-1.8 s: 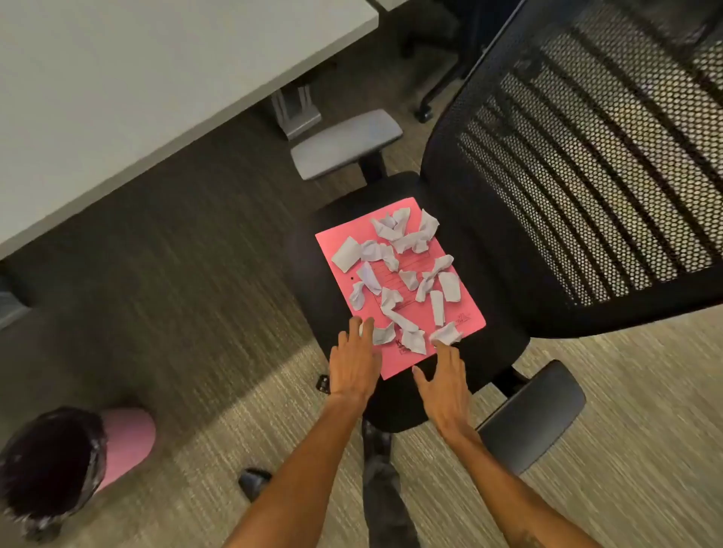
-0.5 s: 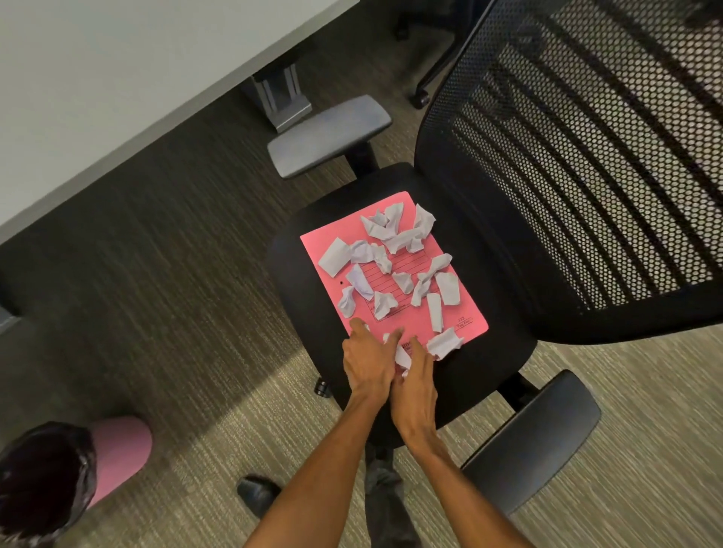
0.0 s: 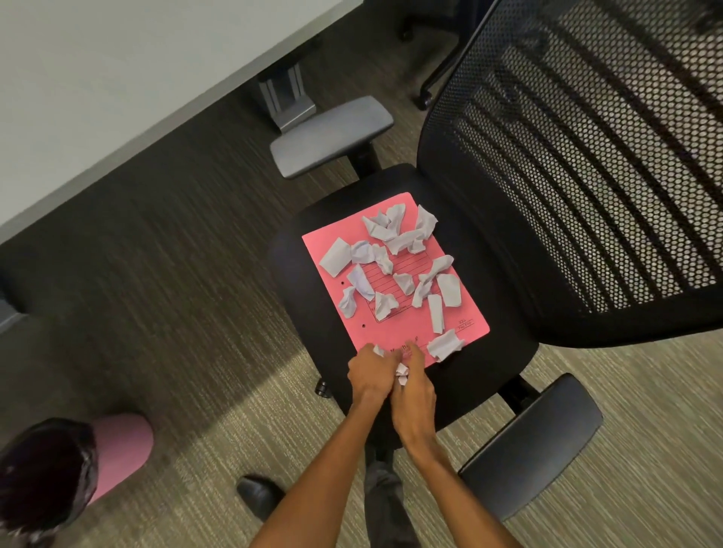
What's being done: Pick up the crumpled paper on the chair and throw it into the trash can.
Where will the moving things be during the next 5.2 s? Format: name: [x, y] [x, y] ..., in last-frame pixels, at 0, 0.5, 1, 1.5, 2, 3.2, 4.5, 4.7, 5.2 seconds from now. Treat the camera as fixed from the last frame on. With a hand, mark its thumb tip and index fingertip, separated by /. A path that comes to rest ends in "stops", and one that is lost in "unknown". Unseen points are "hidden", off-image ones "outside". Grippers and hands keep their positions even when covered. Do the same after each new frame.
crumpled white paper scraps: [399, 371] [323, 376] [347, 300] [348, 300] [359, 286] [180, 395] [35, 478] [39, 473] [63, 466]
left hand: [397, 348]/[387, 359] [326, 379]/[328, 361] [362, 302]/[341, 288] [336, 317]/[334, 316] [347, 255]/[321, 242] [98, 418]/[105, 420] outside outside outside
right hand: [385, 366]/[402, 342] [364, 308]/[382, 275] [373, 333]/[380, 328] [350, 284]/[370, 270] [363, 321]/[369, 317] [127, 438]/[118, 418] outside outside outside

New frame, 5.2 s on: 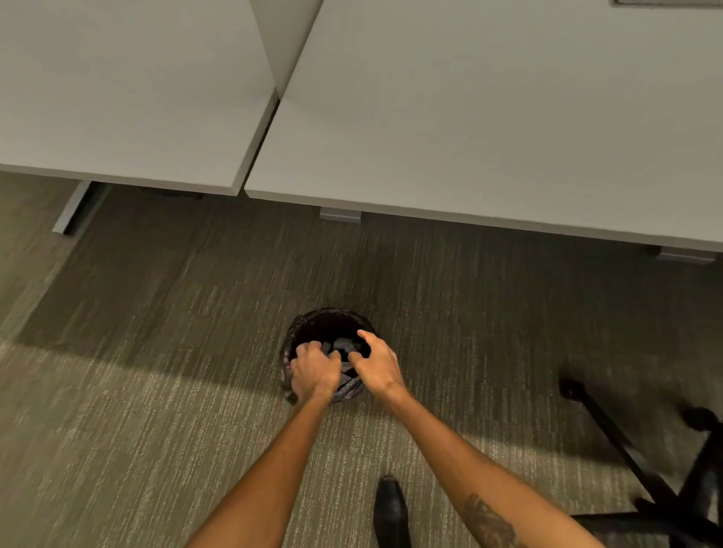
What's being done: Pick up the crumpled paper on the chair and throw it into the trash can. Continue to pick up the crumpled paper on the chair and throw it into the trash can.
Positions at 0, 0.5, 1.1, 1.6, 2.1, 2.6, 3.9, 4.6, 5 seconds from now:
left hand: [335, 350]/[319, 345] [449, 373]/[428, 332] outside outside outside outside outside outside outside
right hand: [354, 350]/[362, 327] [470, 377]/[486, 337] outside outside outside outside outside outside outside

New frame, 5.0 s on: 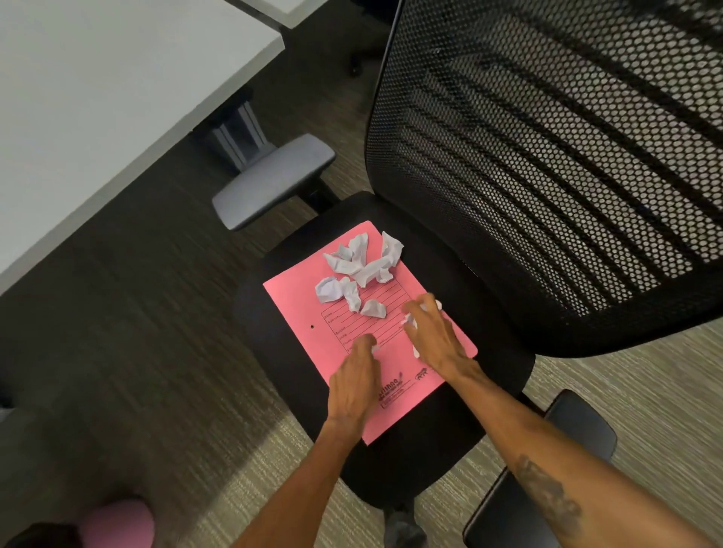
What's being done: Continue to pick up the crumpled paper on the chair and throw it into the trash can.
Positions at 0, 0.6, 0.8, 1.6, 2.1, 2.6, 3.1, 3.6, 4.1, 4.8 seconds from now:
crumpled white paper scraps: [401, 329] [402, 353] [392, 345] [341, 345] [285, 405] [110, 522] outside outside outside outside
left hand: [370, 355]/[373, 346] [378, 329]/[370, 321] [374, 344]/[367, 344] [314, 374]/[310, 392] [244, 429]/[237, 434] [75, 545]/[86, 543] outside outside outside outside
right hand: [409, 326]/[405, 307] [399, 360]/[411, 351] [391, 338]/[396, 325] [353, 321]/[356, 317] [305, 366]/[307, 371] [106, 501]/[112, 508] outside outside outside outside

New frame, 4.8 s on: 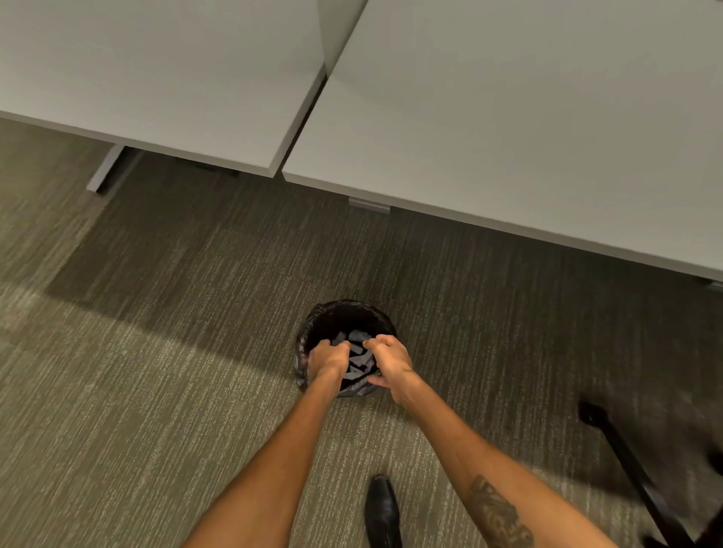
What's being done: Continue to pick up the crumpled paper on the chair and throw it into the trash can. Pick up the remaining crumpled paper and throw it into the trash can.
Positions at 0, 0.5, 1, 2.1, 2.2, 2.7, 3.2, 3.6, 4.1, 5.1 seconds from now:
left hand: [345, 342]/[329, 341] [450, 381]/[431, 337] outside outside outside outside outside outside outside outside
right hand: [365, 341]/[373, 336] [474, 384]/[485, 344] outside outside outside outside outside outside outside outside

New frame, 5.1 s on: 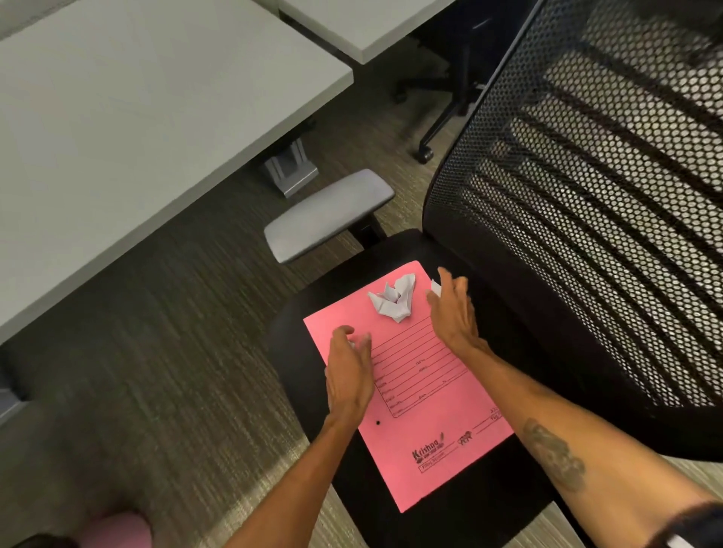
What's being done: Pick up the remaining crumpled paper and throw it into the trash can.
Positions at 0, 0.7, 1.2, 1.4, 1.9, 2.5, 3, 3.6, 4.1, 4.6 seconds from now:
crumpled white paper scraps: [401, 299] [407, 311] [387, 327] [390, 327] [409, 335] [391, 312] [375, 329] [280, 408] [171, 521] outside
left hand: [366, 333]/[354, 327] [387, 315]/[378, 313] [367, 352]/[359, 353] [379, 325]/[362, 319] [397, 308]/[385, 307] [347, 381]/[342, 387] [328, 385]/[322, 401] [199, 457]/[205, 464] outside outside
right hand: [431, 291]/[442, 267] [438, 316]/[440, 312] [415, 316]/[411, 289] [409, 342]/[414, 315] [420, 387]/[423, 376] [412, 265]/[421, 254] [391, 275]/[395, 275] [233, 407]/[242, 400] outside outside

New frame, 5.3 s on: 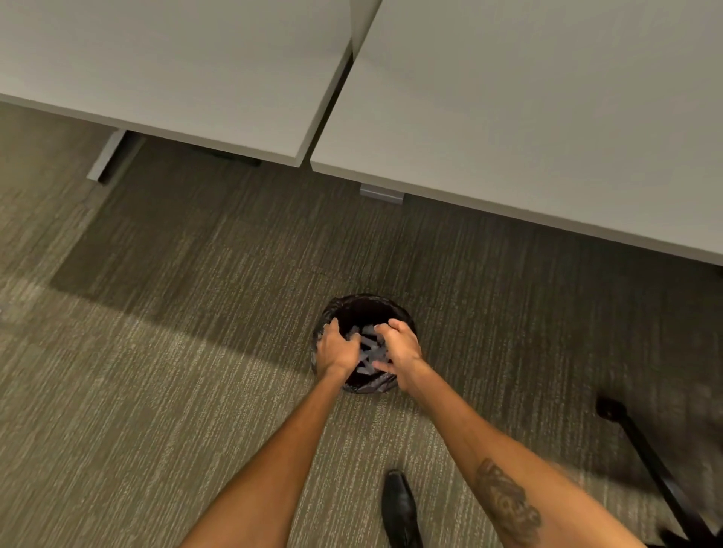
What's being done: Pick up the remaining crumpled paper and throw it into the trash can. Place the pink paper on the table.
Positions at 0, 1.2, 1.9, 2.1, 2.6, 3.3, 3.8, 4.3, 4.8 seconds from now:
left hand: [356, 332]/[333, 317] outside outside outside outside outside outside outside outside
right hand: [376, 327]/[387, 322] outside outside outside outside outside outside outside outside

